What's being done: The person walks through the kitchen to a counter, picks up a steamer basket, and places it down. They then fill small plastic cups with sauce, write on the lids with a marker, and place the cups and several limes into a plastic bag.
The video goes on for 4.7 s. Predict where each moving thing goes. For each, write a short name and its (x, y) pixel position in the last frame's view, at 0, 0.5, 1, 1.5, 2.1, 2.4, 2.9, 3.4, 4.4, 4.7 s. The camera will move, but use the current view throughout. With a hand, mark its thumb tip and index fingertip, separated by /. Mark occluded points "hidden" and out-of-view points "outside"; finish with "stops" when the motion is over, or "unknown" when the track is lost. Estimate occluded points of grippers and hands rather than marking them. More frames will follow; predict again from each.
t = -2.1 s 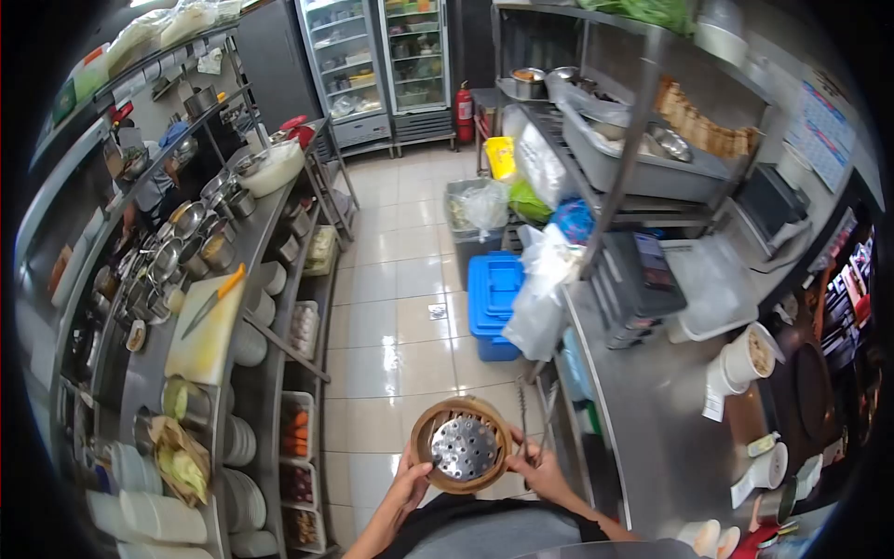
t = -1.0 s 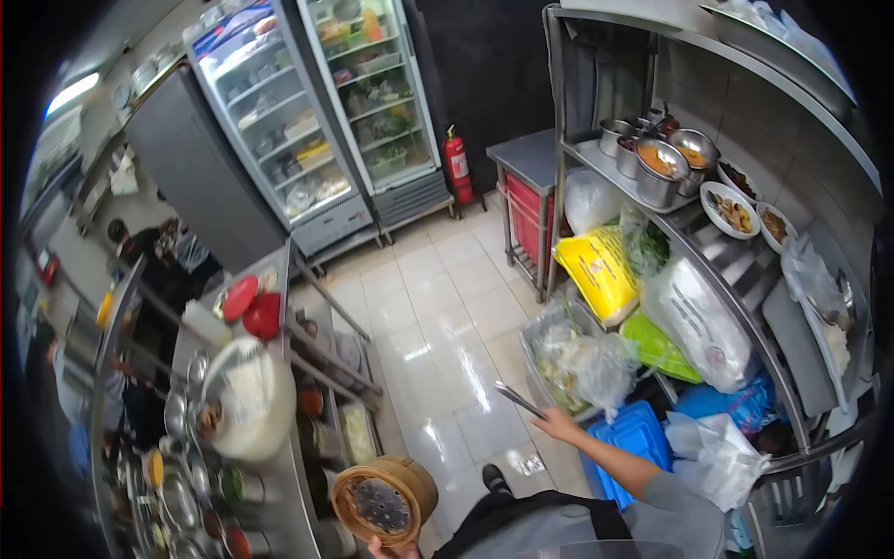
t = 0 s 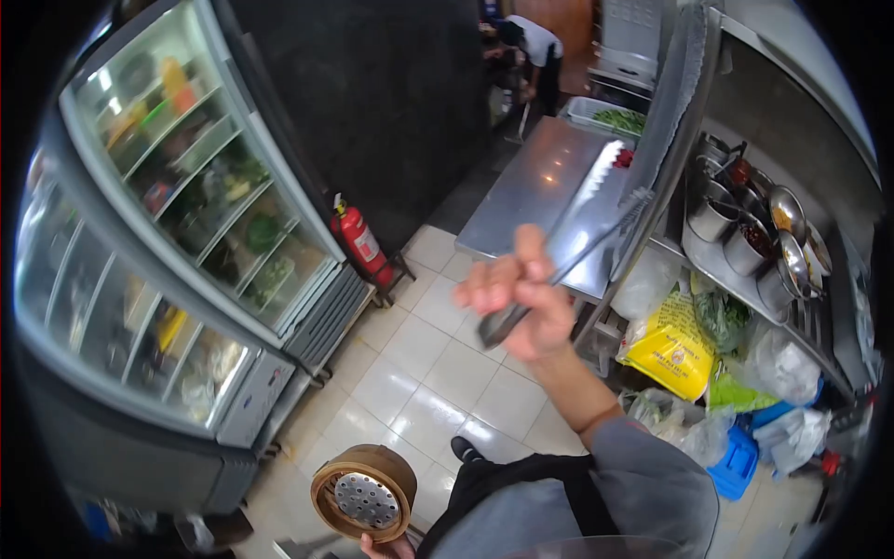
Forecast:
bamboo steamer basket: (363, 498) (311, 227) (334, 162) (406, 114) (474, 89) (526, 75) stops
bamboo steamer basket: (377, 465) (355, 345) (347, 254) (438, 198) (461, 125) (483, 125) (510, 145) stops
perforated metal steamer liner: (366, 500) (329, 305) (327, 184) (407, 114) (480, 148) (495, 157) stops
metal tongs: (566, 268) (422, 93) (403, 56) (479, 109) (514, 65) (505, 79) (524, 117) (515, 131) (522, 150) (518, 166)
left hand: (356, 539)/(353, 522) (338, 267)/(352, 263) (333, 192)/(343, 197) (390, 113)/(401, 122) (458, 74)/(465, 80) (496, 82)/(500, 83) (494, 115)/(476, 118) (499, 125)/(484, 130) (499, 139)/(486, 134) (485, 163)/(482, 165)
right hand: (524, 288)/(533, 270) (377, 119)/(358, 99) (377, 62)/(368, 59) (475, 110)/(487, 105) (506, 66)/(515, 65) (496, 83)/(497, 79) (523, 122)/(526, 116) (511, 137)/(515, 130) (514, 151)/(512, 155) (510, 166)/(507, 168)

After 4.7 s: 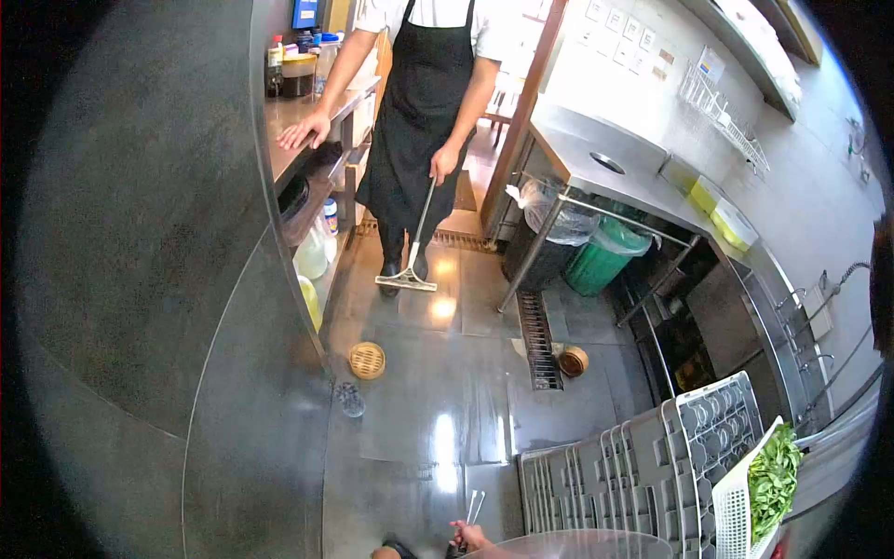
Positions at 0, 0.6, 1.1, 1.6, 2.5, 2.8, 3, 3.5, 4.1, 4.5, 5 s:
bamboo steamer basket: (573, 361) (573, 361) (573, 361) (573, 361) (632, 407) (637, 411) (631, 382) (688, 189) (613, 158) stops
metal tongs: (472, 514) (533, 425) (598, 395) (622, 395) (640, 414) (645, 419) (639, 388) (700, 198) (626, 198) (427, 331) (379, 347)
left hand: (402, 546)/(385, 534) (426, 437)/(419, 431) (446, 413)/(441, 406) (626, 285)/(618, 257) unknown
right hand: (457, 524)/(452, 529) (522, 433)/(522, 430) (584, 401)/(582, 400) (608, 394)/(607, 397) unknown

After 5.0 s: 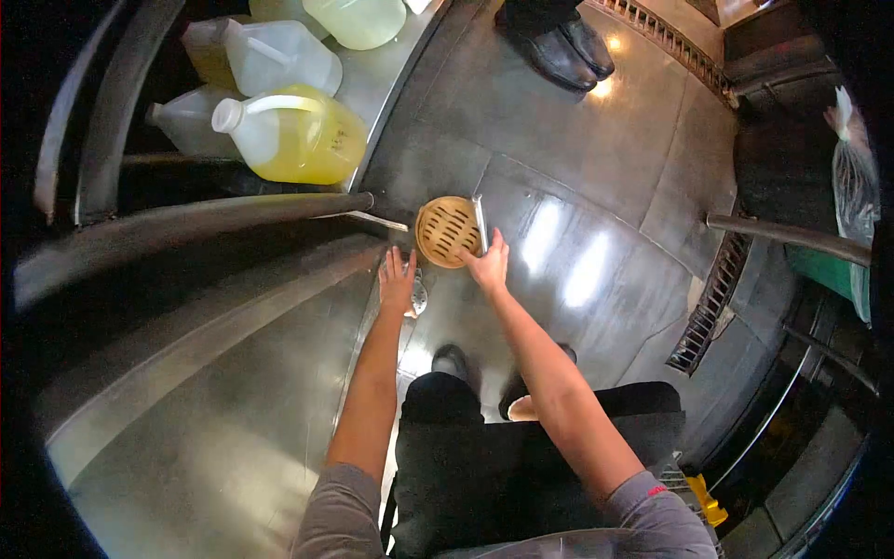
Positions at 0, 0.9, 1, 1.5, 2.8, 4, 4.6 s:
bamboo steamer basket: (448, 232) (500, 297) (501, 301) (510, 294) hidden hidden hidden
perforated metal steamer liner: (416, 296) (415, 313) (416, 315) (426, 267) hidden hidden hidden
metal tongs: (481, 225) (544, 294) (544, 300) (571, 293) hidden outside outside
left hand: (413, 313)/(410, 248) (416, 315)/(397, 285) (414, 315)/(401, 290) (401, 270)/(396, 240) unknown
right hand: (463, 251)/(499, 229) (524, 315)/(535, 308) (525, 320)/(536, 313) (547, 325)/(571, 315) unknown

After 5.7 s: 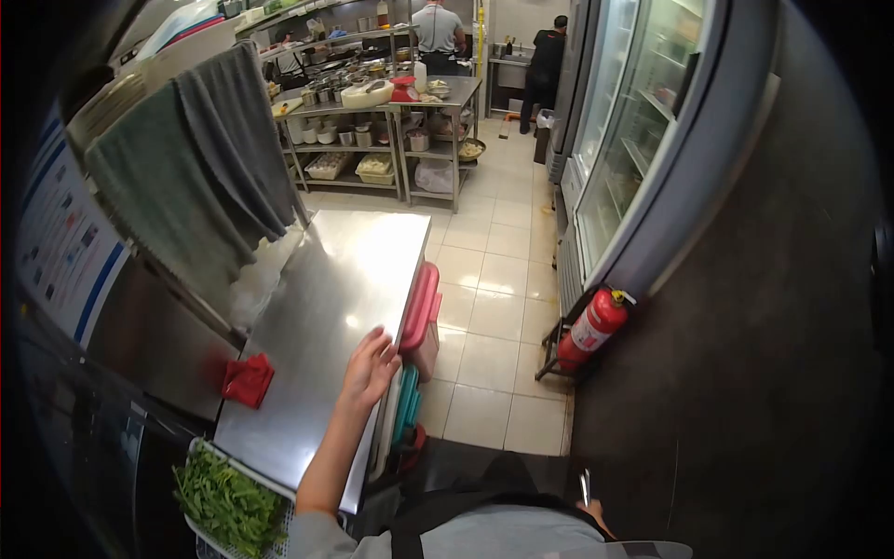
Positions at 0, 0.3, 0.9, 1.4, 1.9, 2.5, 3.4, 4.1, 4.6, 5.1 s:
metal tongs: (585, 488) (575, 372) (533, 192) (413, 162) (329, 150) (294, 155) (257, 162) (168, 171) (133, 184) (102, 211)
left hand: (376, 335)/(376, 327) (346, 175)/(340, 170) (282, 158)/(270, 165) (275, 181)/(269, 190) (285, 152)/(292, 156) (259, 150)/(251, 150) (203, 198)/(203, 202) (161, 189)/(160, 191) (131, 218)/(127, 220) (128, 218)/(125, 221)
right hand: (574, 504)/(577, 506) (596, 436)/(599, 440) (535, 202)/(539, 206) (505, 177)/(508, 179) (336, 151)/(337, 153) (359, 151)/(363, 150) (260, 162)/(261, 162) (173, 171)/(172, 169) (137, 183)/(136, 184) (104, 209)/(104, 209)

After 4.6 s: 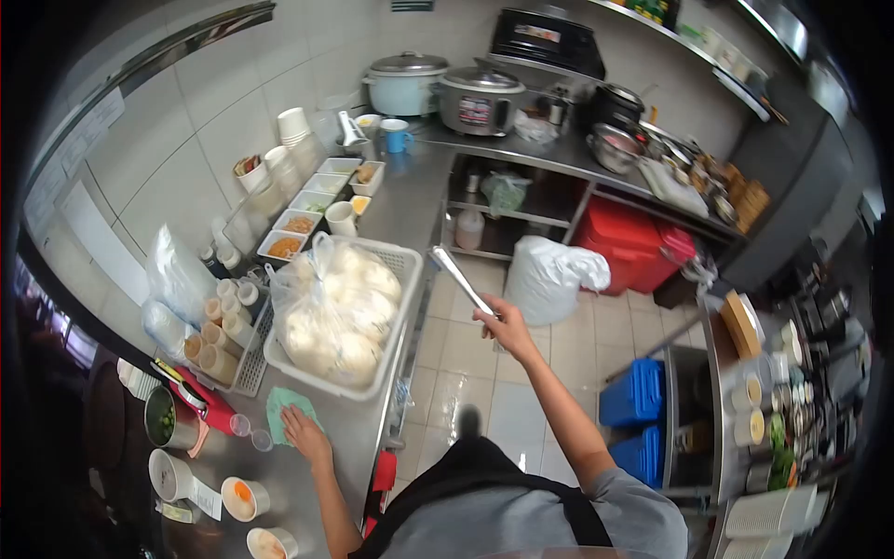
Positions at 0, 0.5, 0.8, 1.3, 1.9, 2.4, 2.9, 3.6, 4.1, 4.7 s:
metal tongs: (462, 282) (366, 125) (358, 143) (364, 137) (369, 137) hidden hidden hidden hidden hidden
green cloth: (289, 414) (271, 400) (273, 416) (275, 414) (277, 418) (289, 412) (305, 414) stops
sauce squeeze bottle: hidden hidden hidden hidden hidden hidden (244, 321) (202, 369) (236, 519) (242, 518)
paper cup of pale dumplings: (271, 544) (271, 544) (271, 544) (271, 544) (271, 544) hidden hidden (276, 545) (263, 555) outside
left hand: (308, 421)/(290, 406) (301, 402)/(282, 394) (313, 403)/(286, 404) (315, 402)/(287, 402) (307, 405)/(288, 404) (307, 406)/(300, 417) (373, 486)/(347, 484) (291, 537)/outside (283, 557)/outside outside
right hand: (476, 310)/(477, 295) (377, 125)/(381, 121) (367, 136)/(367, 131) (370, 124)/(376, 121) (381, 137)/(384, 137) (338, 159)/(336, 150) (239, 326)/(230, 318) (208, 389)/(194, 358) (252, 539)/(236, 542) (251, 534)/(228, 512)

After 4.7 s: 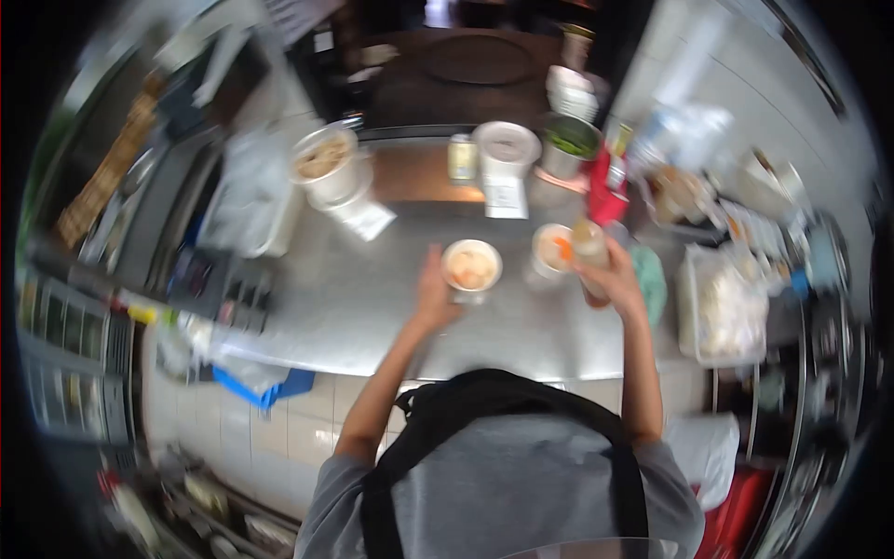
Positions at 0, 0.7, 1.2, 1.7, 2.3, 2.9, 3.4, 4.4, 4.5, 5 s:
sauce squeeze bottle: (591, 257) (625, 255) (695, 200) (697, 212) hidden hidden hidden hidden hidden hidden
paper cup of pale dumplings: (471, 267) (468, 268) (468, 268) (468, 268) (468, 268) (468, 268) (468, 268) (468, 268) (468, 271) (447, 268)
paper cup of dumplings with orange topping: (555, 249) (562, 252) (522, 257) stops
clear round plastic lid: hidden hidden hidden hidden hidden hidden (216, 234) (455, 218) (478, 224) (447, 264)
left hand: (462, 302)/(438, 250) (558, 276)/(566, 208) (492, 264)/(497, 210) (216, 207)/(213, 201) (234, 191)/(230, 196) (232, 182)/(230, 187) (230, 229)/(227, 226) (425, 227)/(426, 220) (442, 259)/(440, 245) (430, 248)/(429, 246)
right hand: (574, 269)/(582, 237) (598, 257)/(600, 242) (680, 204)/(702, 197) (685, 210)/(712, 210) (698, 251)/(724, 248) (698, 250)/(723, 248) (711, 261)/(734, 259) (472, 200)/(465, 186) (495, 208)/(486, 202) (466, 247)/(462, 238)

